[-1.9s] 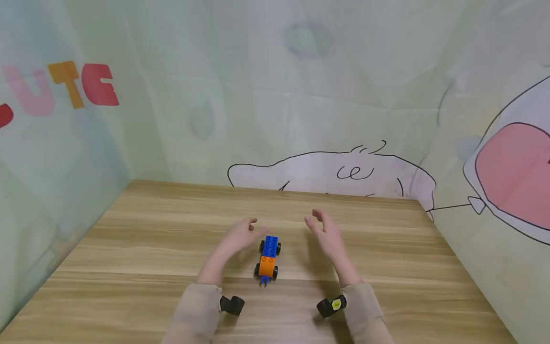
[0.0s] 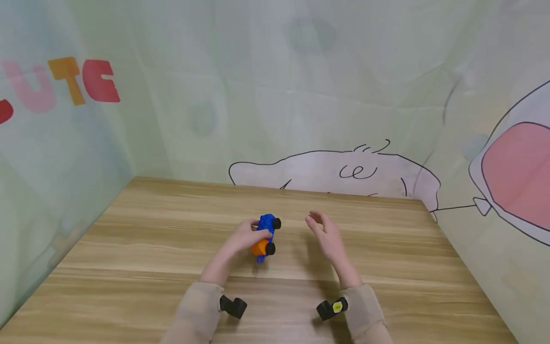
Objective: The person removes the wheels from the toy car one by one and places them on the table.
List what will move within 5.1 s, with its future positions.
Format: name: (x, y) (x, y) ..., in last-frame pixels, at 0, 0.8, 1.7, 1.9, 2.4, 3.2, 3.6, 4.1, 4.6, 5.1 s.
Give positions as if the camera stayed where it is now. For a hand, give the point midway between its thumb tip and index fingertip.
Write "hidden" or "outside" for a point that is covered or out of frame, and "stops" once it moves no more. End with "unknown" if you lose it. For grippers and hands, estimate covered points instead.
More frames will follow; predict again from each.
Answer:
blue and orange toy car: (265, 237) (275, 233) (280, 239) stops
black toy wheel: (277, 224) (285, 218) (291, 225) (291, 226) (291, 228) stops
black toy wheel: (270, 248) (280, 246) (283, 255) (283, 255) (280, 255) stops
left hand: (255, 227) (266, 222) (271, 227) (271, 228) (277, 233) (278, 231) (280, 231) (281, 232) (281, 235) (281, 238)
right hand: (298, 213) (283, 223) (281, 225) (279, 225) (279, 228) (278, 232) (278, 232) (283, 231) stops

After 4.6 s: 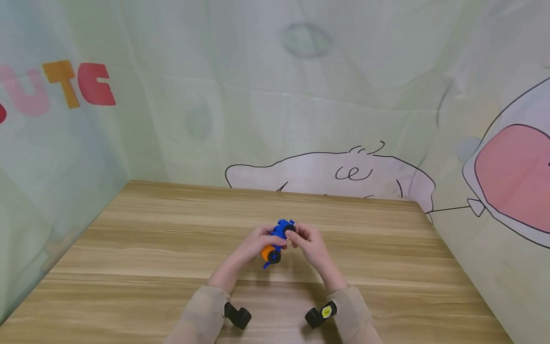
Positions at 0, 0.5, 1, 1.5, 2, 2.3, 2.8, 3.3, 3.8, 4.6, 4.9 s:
blue and orange toy car: (277, 242) (276, 243) (275, 244) (272, 247) (272, 239) (270, 238) (266, 233) stops
black toy wheel: (290, 231) (289, 231) (289, 231) (288, 234) (297, 231) (293, 232) (301, 224) (310, 229) (312, 236) (314, 242) (315, 243)
black toy wheel: (274, 257) (274, 257) (273, 258) (273, 257) (273, 252) (271, 250) (267, 245) stops
left hand: (277, 237) (276, 239) (276, 240) (275, 245) (269, 234) (268, 232) (265, 227) stops
right hand: (280, 235) (280, 236) (281, 237) (282, 238) (288, 235) (284, 233) (292, 226) (300, 227) (303, 234) (307, 238) (309, 233)

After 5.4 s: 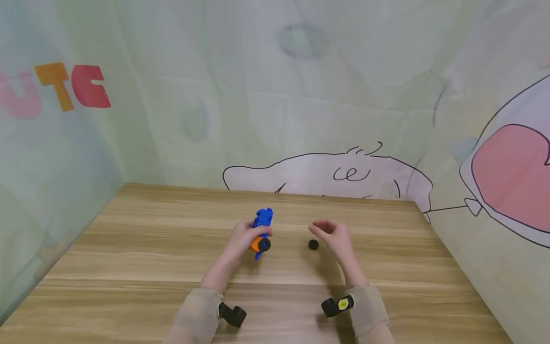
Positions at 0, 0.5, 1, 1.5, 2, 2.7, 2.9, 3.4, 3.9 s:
black toy wheel: (264, 245) (268, 243) (272, 243) (273, 245) (275, 247) stops
left hand: (260, 225) (260, 221) (265, 220) (268, 221) (271, 224) (271, 226) (270, 227) (270, 229) (267, 234)
right hand: (301, 225) (279, 231) (265, 244) (264, 250) stops

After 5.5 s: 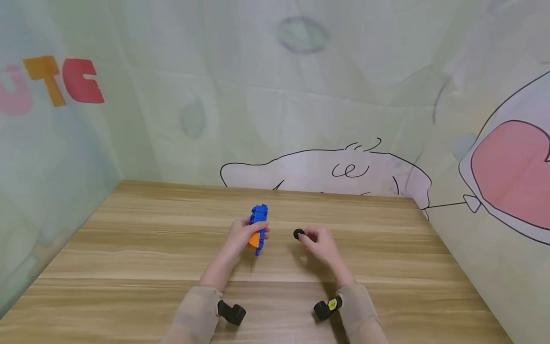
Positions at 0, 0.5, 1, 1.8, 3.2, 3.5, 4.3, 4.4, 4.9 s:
blue and orange toy car: (259, 227) (257, 228) (257, 227) (257, 227) (261, 227) (267, 231) (275, 236) stops
left hand: (254, 220) (254, 220) (254, 220) (253, 220) (257, 220) (262, 222) (269, 229) (270, 229) (273, 232)
right hand: (291, 239) (291, 243) (291, 245) (293, 246) (290, 229) (285, 221) (276, 222) stops

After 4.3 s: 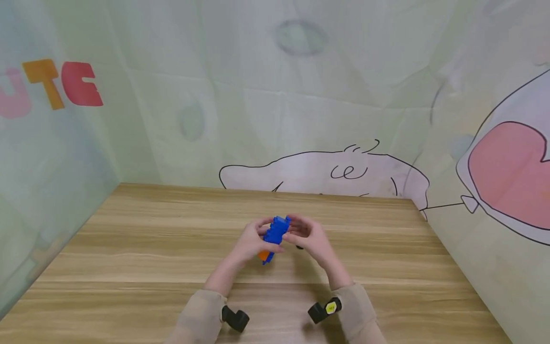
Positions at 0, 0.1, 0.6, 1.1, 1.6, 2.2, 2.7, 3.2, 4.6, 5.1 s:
blue and orange toy car: (274, 238) (275, 238) (277, 240) (279, 242) (285, 237) (286, 233) (282, 231) (279, 229) (272, 230) (271, 230)
black toy wheel: hidden hidden hidden hidden hidden (297, 220) (292, 219) (287, 218) (282, 227) (280, 230)
right hand: (275, 224) (275, 224) (273, 227) (272, 229) (279, 225) (279, 224) (276, 226) (272, 227) stops

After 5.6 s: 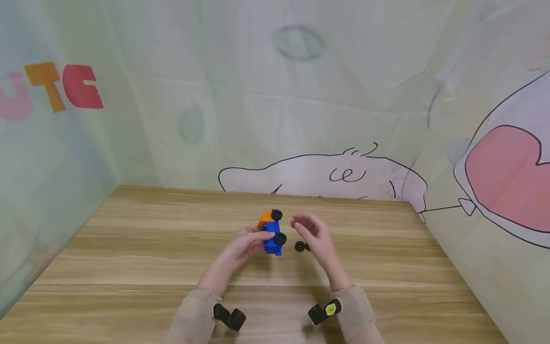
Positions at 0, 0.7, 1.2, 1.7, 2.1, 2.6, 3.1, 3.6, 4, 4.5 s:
black toy wheel: (280, 239) (280, 246) (279, 247) (275, 248) stops
right hand: (283, 220) (279, 237) (270, 246) (266, 252) (266, 251) (267, 251) stops

